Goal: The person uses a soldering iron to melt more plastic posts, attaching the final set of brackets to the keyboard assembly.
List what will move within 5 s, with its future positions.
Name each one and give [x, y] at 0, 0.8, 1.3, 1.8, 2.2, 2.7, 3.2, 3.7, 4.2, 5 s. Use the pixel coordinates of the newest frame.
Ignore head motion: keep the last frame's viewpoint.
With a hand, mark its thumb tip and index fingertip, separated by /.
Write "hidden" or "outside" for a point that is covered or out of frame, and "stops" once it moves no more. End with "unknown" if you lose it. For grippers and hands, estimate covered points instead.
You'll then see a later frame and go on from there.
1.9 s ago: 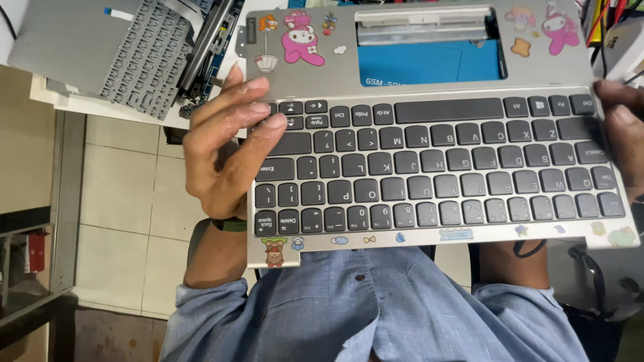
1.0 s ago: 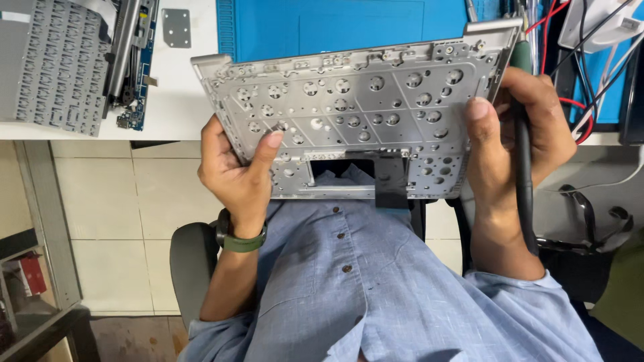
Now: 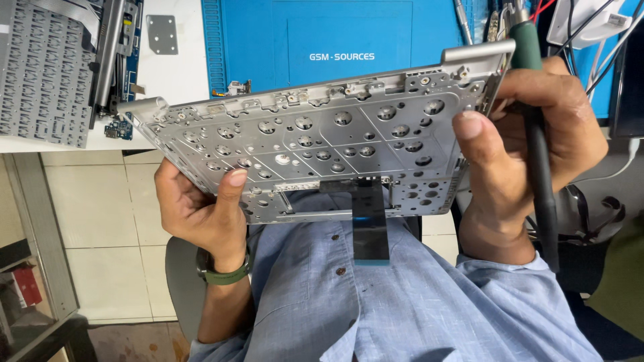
silver laptop keyboard assembly: [327, 146] [328, 162] [342, 143] [338, 216] [366, 223] [375, 224] [368, 221] [348, 152] [335, 106] [352, 104]
green and black soldering iron: [532, 106] [536, 90] [490, 102] [424, 172] [424, 184] [428, 181] [424, 177] [448, 169] [471, 143] [430, 74]
left hand: [238, 169]/[184, 151] [251, 200]/[181, 186] [278, 155]/[222, 119] [305, 195]/[288, 185] [360, 194]/[353, 190] [362, 193]/[362, 191] [356, 187]/[355, 186] [338, 128]/[338, 127] [390, 47]/[371, 56] [348, 71]/[354, 47]
right hand: [464, 115]/[496, 95] [460, 110]/[509, 92] [444, 98]/[463, 94] [393, 172]/[407, 167] [384, 192]/[407, 188] [387, 193]/[417, 192] [388, 192]/[406, 183] [415, 172]/[424, 153] [451, 148]/[455, 128] [416, 88]/[407, 76]

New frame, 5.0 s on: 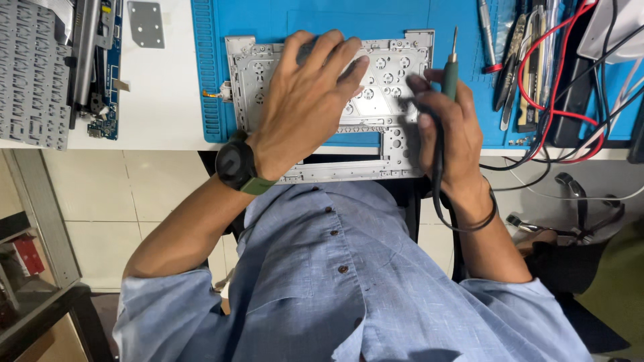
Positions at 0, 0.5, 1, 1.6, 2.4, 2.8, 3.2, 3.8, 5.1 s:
silver laptop keyboard assembly: [357, 106] [334, 110] stops
green and black soldering iron: [447, 101] [425, 56] [428, 66] [455, 103] [481, 131] [470, 156] [440, 144] [442, 151] [464, 170]
small metal piece with orange flex cable: [224, 92] [224, 92] [224, 92] [224, 93] [226, 96] [222, 105] [282, 143] [270, 135] [387, 138]
left hand: [354, 82]/[362, 57] [323, 92]/[333, 60] [212, 100]/[203, 86] [210, 101]/[208, 88] [209, 105]/[201, 91] [208, 127]/[209, 122] [258, 147]/[269, 129] [253, 142]/[258, 125] [388, 143]/[386, 127]
right hand: [429, 115]/[420, 98] [403, 65]/[402, 51] [410, 86]/[406, 61] [452, 110]/[447, 87] [479, 126]/[498, 100] [468, 153]/[484, 130] [436, 149]/[454, 132] [440, 159]/[450, 138] [445, 165]/[460, 146]

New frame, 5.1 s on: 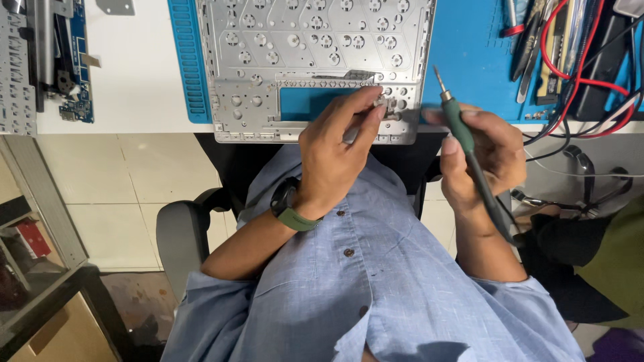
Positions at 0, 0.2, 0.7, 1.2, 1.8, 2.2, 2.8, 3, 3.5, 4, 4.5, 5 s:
green and black soldering iron: [467, 146] [461, 160] [439, 163] [433, 163] [430, 162] [435, 162] [429, 161] [429, 161] [428, 162] [428, 162] [428, 162] [441, 153]
left hand: [380, 107]/[379, 87] [381, 106]/[376, 85] [382, 110]/[376, 100] [383, 108]/[377, 106] [384, 107]/[379, 113] stops
right hand: [445, 139]/[466, 117] [435, 148]/[445, 133] [416, 150]/[423, 138] [410, 148]/[416, 139] [408, 148]/[413, 140] [415, 153]/[422, 145] [408, 151]/[416, 144] [409, 151]/[415, 144] [409, 150]/[416, 144] [410, 150]/[415, 142] [408, 151]/[414, 143] [420, 145]/[427, 136]

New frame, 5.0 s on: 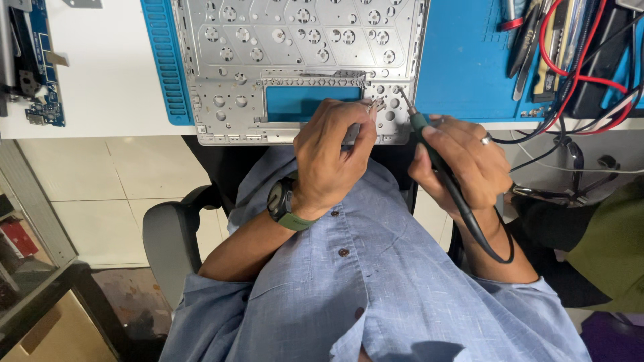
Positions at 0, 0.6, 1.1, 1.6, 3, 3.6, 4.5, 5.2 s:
green and black soldering iron: [435, 155] [442, 148] [439, 145] [449, 141] [461, 139] [455, 141] [422, 152] [452, 143]
small metal piece with orange flex cable: [374, 106] [166, 59] [159, 59] stops
left hand: [373, 106]/[370, 116] [158, 60]/[149, 59] [396, 165]/[385, 102] [378, 131]/[384, 101] [371, 131]/[383, 95] stops
right hand: [413, 146]/[421, 136] [419, 133]/[429, 122] [420, 133]/[429, 122] [430, 132]/[439, 121] [445, 117]/[448, 118] [429, 118]/[438, 117] [406, 143]/[401, 144] [432, 135]/[443, 124]

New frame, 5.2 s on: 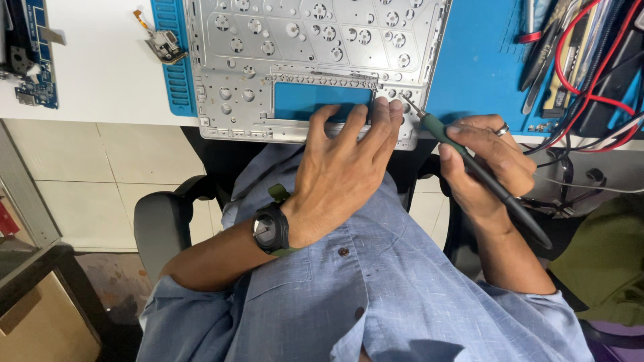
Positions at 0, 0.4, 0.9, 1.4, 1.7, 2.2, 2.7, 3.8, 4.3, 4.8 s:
green and black soldering iron: [462, 154] [462, 149] [477, 141] [485, 143] [475, 147] stops
right hand: [442, 145]/[453, 135] [443, 140]/[452, 128] [451, 120]/[456, 116] [458, 117]/[465, 117] [449, 120]/[456, 119] [449, 121]/[457, 121] [445, 125]/[456, 123] [450, 123]/[459, 121] stops

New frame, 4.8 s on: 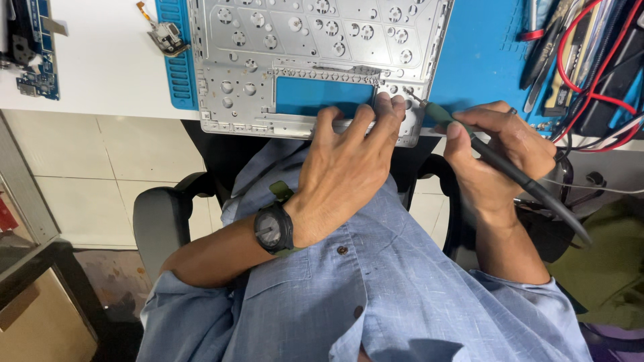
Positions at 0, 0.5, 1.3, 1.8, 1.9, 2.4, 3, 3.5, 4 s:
green and black soldering iron: [475, 144] [472, 144] [478, 140] [476, 139] [481, 142] [477, 141] [464, 150] stops
right hand: [452, 118]/[460, 119] [450, 119]/[459, 119] [455, 117]/[463, 116] [454, 112]/[461, 119] [456, 117]/[462, 118] [451, 115]/[459, 118] [442, 134]/[449, 121] stops

